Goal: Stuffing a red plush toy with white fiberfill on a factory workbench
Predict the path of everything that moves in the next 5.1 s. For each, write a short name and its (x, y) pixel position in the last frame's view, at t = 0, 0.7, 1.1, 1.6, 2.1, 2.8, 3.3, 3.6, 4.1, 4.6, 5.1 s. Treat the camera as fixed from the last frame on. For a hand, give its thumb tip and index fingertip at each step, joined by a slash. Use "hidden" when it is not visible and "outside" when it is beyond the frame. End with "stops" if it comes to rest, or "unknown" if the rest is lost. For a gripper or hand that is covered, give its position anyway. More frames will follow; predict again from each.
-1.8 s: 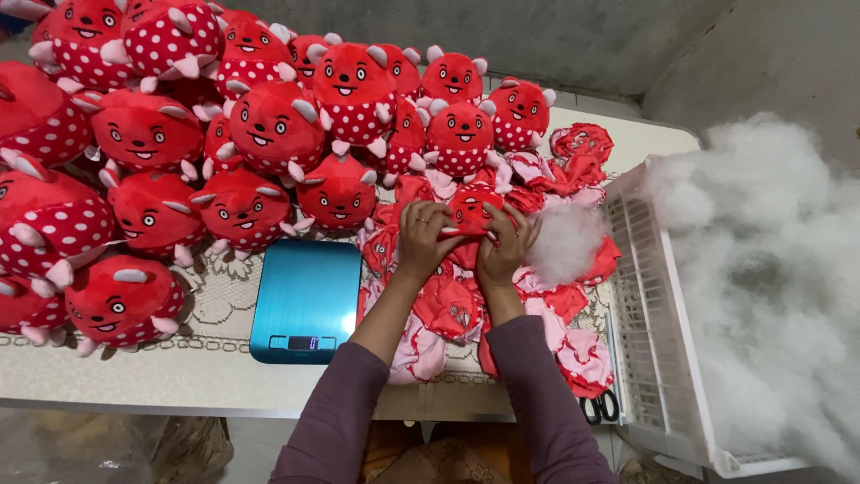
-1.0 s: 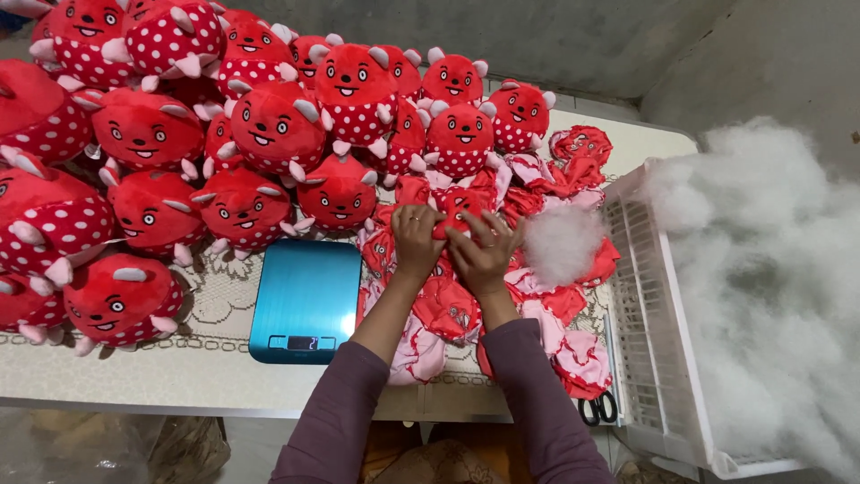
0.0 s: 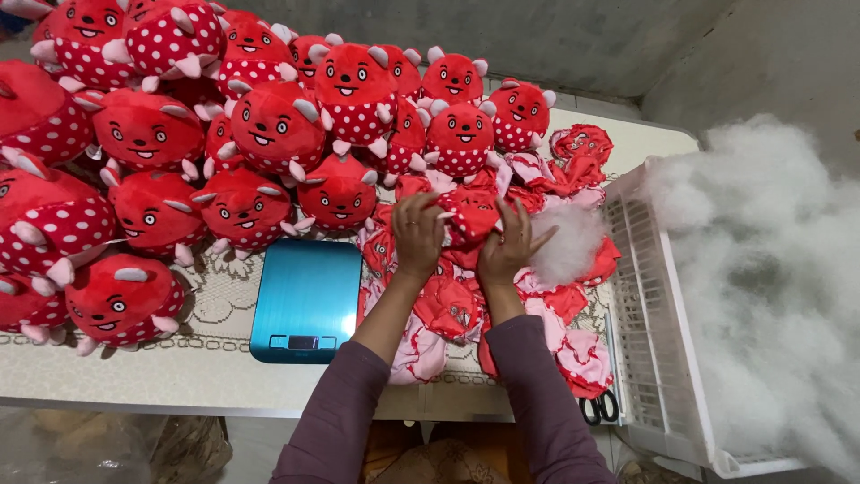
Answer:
red polka-dot plush toy shell: (470, 218) (474, 219) (469, 218) (469, 211) (459, 215) (472, 220) (469, 198) (464, 197) (462, 200) (465, 208) (462, 215)
left hand: (441, 217)/(439, 213) (481, 258)/(461, 227) (439, 220)/(457, 209) (442, 219)/(454, 210) (436, 210)/(442, 218) (440, 211)/(452, 201) (462, 224)/(416, 181) (442, 206)/(437, 183) (451, 220)/(456, 194) (466, 225)/(466, 198) (442, 216)/(447, 198)
right hand: (505, 227)/(500, 201) (481, 218)/(488, 224) (474, 213)/(486, 215) (454, 231)/(454, 224) (484, 222)/(476, 226) (499, 221)/(498, 221) (509, 209)/(518, 190) (509, 202)/(504, 185) (482, 222)/(478, 202) (482, 221)/(484, 217) (478, 230)/(472, 222)

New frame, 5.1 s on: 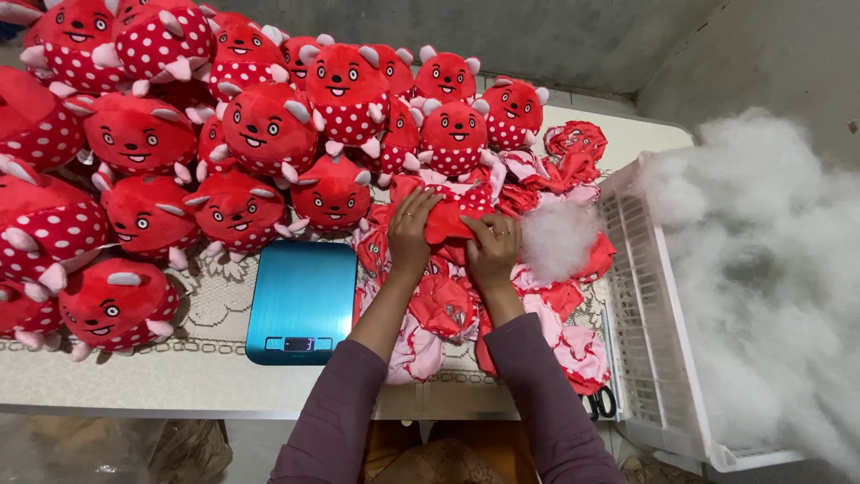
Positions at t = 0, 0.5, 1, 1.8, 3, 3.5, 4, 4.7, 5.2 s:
clump of white fiberfill: (558, 239) (558, 239) (558, 239) (558, 239) (553, 225) (529, 221) (535, 216) (553, 219) (553, 232)
left hand: (435, 215)/(440, 197) (433, 217)/(439, 186) (435, 228)/(451, 196) (436, 232)/(446, 199) (489, 225)/(497, 189) (497, 225)/(505, 213) (506, 224)/(511, 209) (485, 224)/(472, 213) (465, 229)/(457, 206)
right hand: (472, 228)/(466, 220) (456, 234)/(464, 199) (445, 238)/(467, 198) (453, 234)/(465, 200) (528, 249)/(554, 207) (512, 252)/(519, 213) (519, 218)/(518, 213) (514, 235)/(545, 210) (469, 228)/(466, 197)

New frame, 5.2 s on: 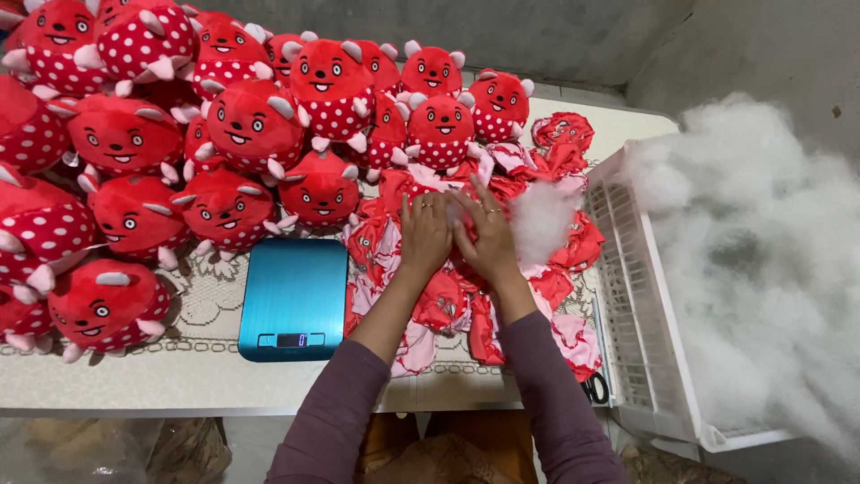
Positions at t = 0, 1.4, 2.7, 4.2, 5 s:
left hand: (454, 223)/(446, 200) (440, 224)/(442, 194) (433, 221)/(431, 194) (443, 238)/(448, 198) (437, 225)/(441, 201)
right hand: (457, 221)/(453, 190) (450, 219)/(449, 197) (444, 222)/(440, 209) (459, 214)/(445, 184) (458, 214)/(452, 208)

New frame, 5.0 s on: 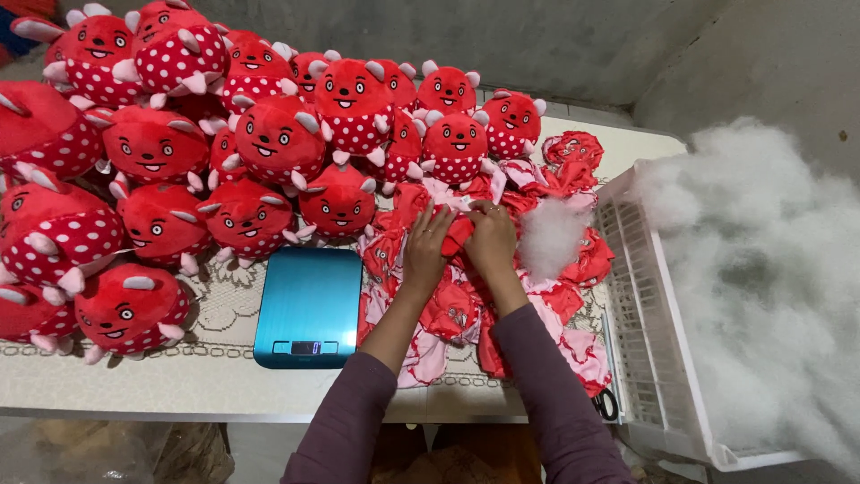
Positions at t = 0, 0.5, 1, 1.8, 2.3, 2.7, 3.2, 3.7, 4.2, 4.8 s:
red polka-dot plush toy shell: (458, 226) (463, 225) (484, 230) (478, 230) (478, 230) (478, 230) (478, 230) (478, 230) (477, 228) (468, 224)
clump of white fiberfill: (551, 237) (551, 237) (551, 226) (519, 233) (526, 236) (519, 234) (518, 236) (533, 227) (534, 238) (534, 238)
left hand: (450, 236)/(455, 213) (457, 244)/(464, 210) (465, 232)/(458, 231) (509, 231)/(514, 224) (502, 228)/(503, 218) (501, 229)/(505, 215) (495, 228)/(496, 223) (482, 227)/(471, 215) (462, 246)/(459, 218) (447, 233)/(437, 197)
right hand: (471, 226)/(464, 220) (467, 220)/(464, 200) (509, 237)/(547, 194) (517, 241)/(521, 230) (509, 235)/(509, 208) (513, 223)/(514, 222) (522, 231)/(523, 232) (507, 232)/(516, 219) (464, 238)/(467, 217) (460, 244)/(448, 225)

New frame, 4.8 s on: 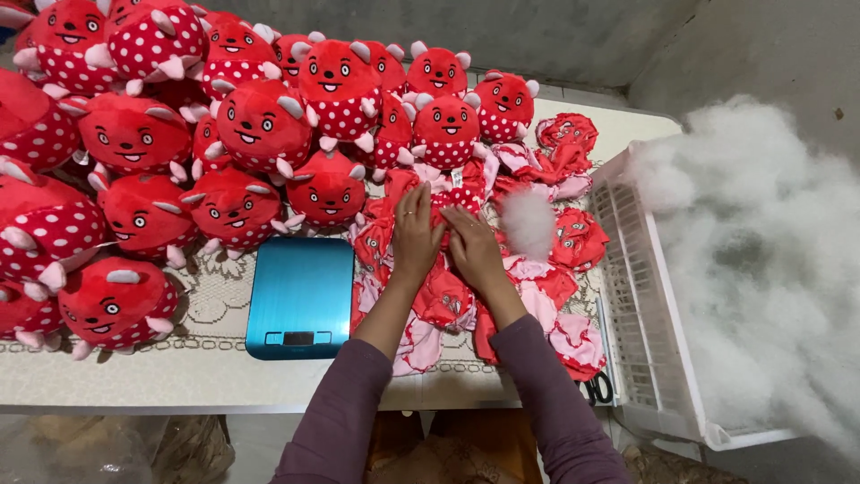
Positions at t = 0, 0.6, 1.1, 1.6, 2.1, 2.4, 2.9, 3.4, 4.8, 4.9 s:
left hand: (440, 221)/(429, 184) (440, 220)/(435, 186) (442, 222)/(433, 188) (454, 227)/(456, 198) (441, 220)/(438, 192) (447, 225)/(447, 195) (438, 224)/(436, 194) (444, 225)/(447, 196) (461, 236)/(467, 225) (459, 232)/(462, 219)
right hand: (453, 232)/(441, 213) (453, 226)/(450, 207) (447, 238)/(441, 226) (467, 218)/(462, 201) (452, 237)/(451, 228) (463, 223)/(465, 204) (451, 240)/(448, 231) (454, 221)/(449, 196) (481, 205)/(472, 187) (466, 209)/(460, 189)

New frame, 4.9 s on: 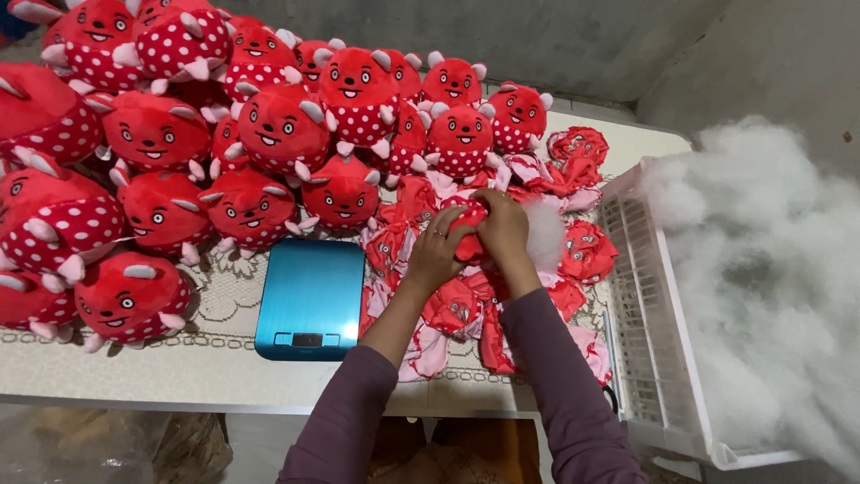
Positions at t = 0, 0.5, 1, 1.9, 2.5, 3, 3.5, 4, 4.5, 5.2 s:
red polka-dot plush toy shell: (468, 226) (462, 231) (457, 222) (464, 228) (454, 223) (463, 225) (447, 228) stops
clump of white fiberfill: (543, 235) (543, 235) (543, 235) (543, 235) (543, 235) (534, 223) (527, 235) (522, 236) (521, 235) hidden
left hand: (470, 241)/(473, 228) (460, 240)/(468, 238) (446, 225)/(449, 217) (449, 236)/(454, 227) (463, 247)/(468, 234) (472, 233)/(464, 229) (505, 229)/(510, 216) (509, 232)/(515, 215) (507, 230)/(504, 231) (511, 229)/(512, 223)
right hand: (477, 218)/(472, 198) (484, 218)/(472, 209) (448, 251)/(454, 202) (469, 236)/(466, 233) (467, 233)/(464, 220) (507, 240)/(556, 200) (512, 229)/(527, 207) (521, 225)/(521, 224) stops

